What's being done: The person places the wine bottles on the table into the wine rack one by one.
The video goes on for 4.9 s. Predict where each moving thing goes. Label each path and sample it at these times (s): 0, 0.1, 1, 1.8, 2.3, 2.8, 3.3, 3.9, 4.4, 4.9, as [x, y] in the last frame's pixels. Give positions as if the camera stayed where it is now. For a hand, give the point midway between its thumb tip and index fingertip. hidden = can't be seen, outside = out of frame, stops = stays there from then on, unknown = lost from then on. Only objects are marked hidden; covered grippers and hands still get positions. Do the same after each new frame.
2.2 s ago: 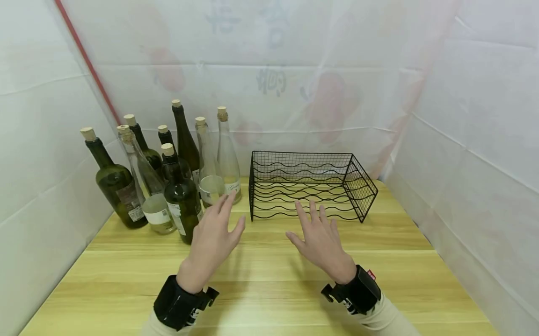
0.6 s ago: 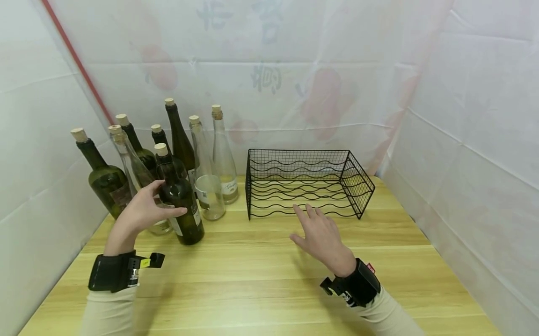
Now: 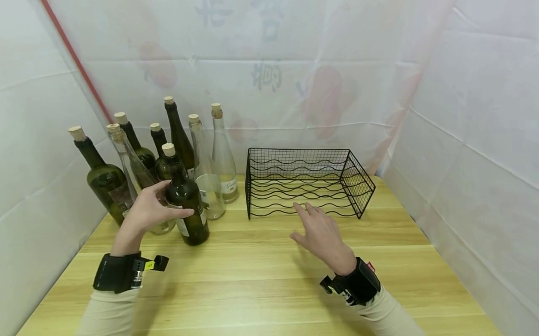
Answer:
dark green wine bottle with white label: [185, 199] [189, 200] [234, 216] [247, 229] [250, 235] [252, 239] [253, 242] [259, 244] [271, 241] [280, 240]
left hand: [181, 195] [186, 196] [240, 221] [253, 233] [261, 239] [260, 243] [262, 243] [269, 243] [268, 241] [268, 236]
right hand: [296, 222] [297, 221] [294, 219] [293, 225] [287, 247] [282, 261] [277, 276] [291, 277] [303, 274] [312, 275]

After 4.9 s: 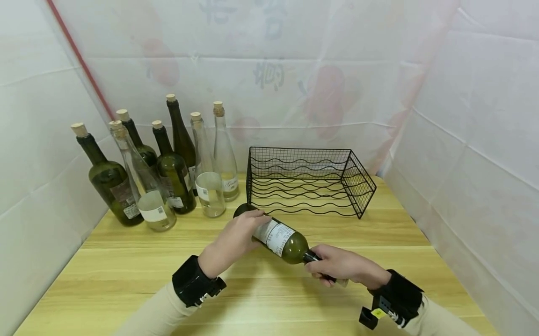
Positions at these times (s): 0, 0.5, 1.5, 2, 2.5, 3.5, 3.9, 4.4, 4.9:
dark green wine bottle with white label: [280, 239] [301, 231] [325, 221] [331, 220] [341, 222] [345, 201] [346, 196] stops
left hand: [268, 235] [275, 233] [310, 243] [323, 235] [325, 237] [318, 238] [317, 238] [312, 237] [322, 235]
right hand: [312, 275] [331, 268] [350, 259] [354, 258] [362, 260] [359, 236] [356, 228] [353, 226] [352, 226]

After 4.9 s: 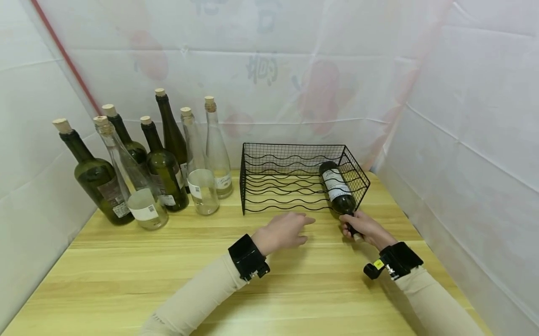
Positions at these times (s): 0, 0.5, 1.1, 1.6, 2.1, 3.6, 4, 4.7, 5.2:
clear glass wine bottle with cork: [200, 165] [200, 165] [200, 165] [200, 165] [200, 165] [200, 168] [205, 174] [225, 195] [240, 212]
left hand: [316, 232] [318, 233] [294, 227] [256, 211] [217, 189] [205, 167] [212, 175] [231, 198] [239, 213]
right hand: [346, 222] [349, 225] [340, 210] [301, 208] [277, 212] [274, 217] [275, 216] [278, 214] [280, 222]

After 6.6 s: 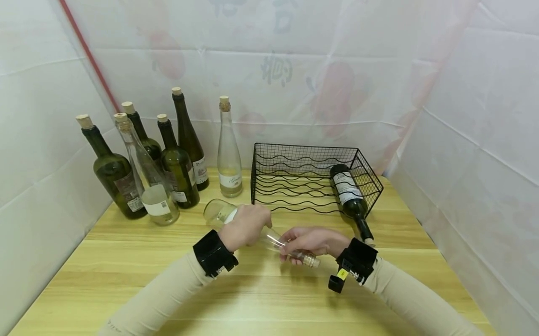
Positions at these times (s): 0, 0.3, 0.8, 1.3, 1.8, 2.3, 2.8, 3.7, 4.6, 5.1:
clear glass wine bottle with cork: [254, 231] [256, 230] [256, 231] [257, 232] [269, 231] [287, 233] [303, 229] [323, 220] [328, 202] [328, 200]
left hand: [265, 231] [271, 233] [271, 233] [269, 231] [279, 233] [281, 232] [275, 227] [299, 242] [313, 240] [311, 240]
right hand: [283, 257] [281, 264] [284, 263] [289, 263] [301, 263] [322, 269] [337, 263] [345, 252] [342, 243] [340, 234]

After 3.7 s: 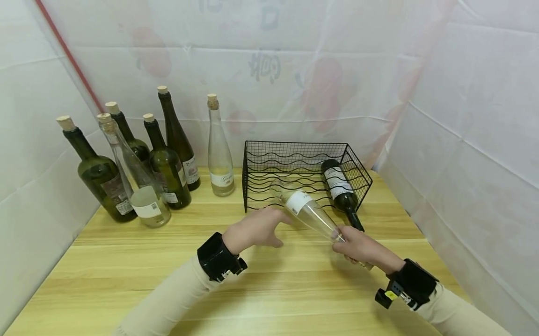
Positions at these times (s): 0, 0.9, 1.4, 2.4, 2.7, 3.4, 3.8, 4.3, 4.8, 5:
clear glass wine bottle with cork: [314, 216] [319, 198] [319, 195] [316, 198] stops
left hand: [292, 239] [306, 236] [304, 236] [301, 237] [300, 236] stops
right hand: [337, 246] [334, 237] [332, 229] [320, 231] [319, 228] [326, 228] [324, 227] [339, 221] [357, 221] [357, 223]

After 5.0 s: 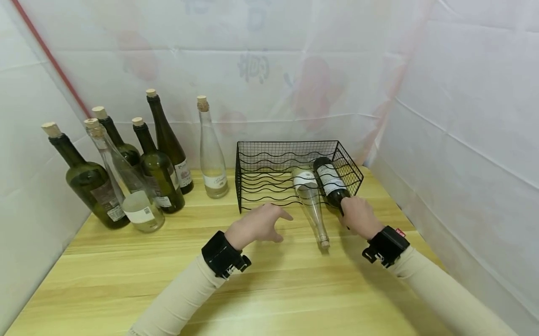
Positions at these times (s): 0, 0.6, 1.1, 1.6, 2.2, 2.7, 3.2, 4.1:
left hand: [291, 233] [290, 233] [285, 238] [289, 245] [287, 245] [286, 246] [275, 237] [216, 164]
right hand: [350, 219] [347, 221] [349, 223] [348, 222] [350, 222] [351, 216] [345, 216] [282, 202]

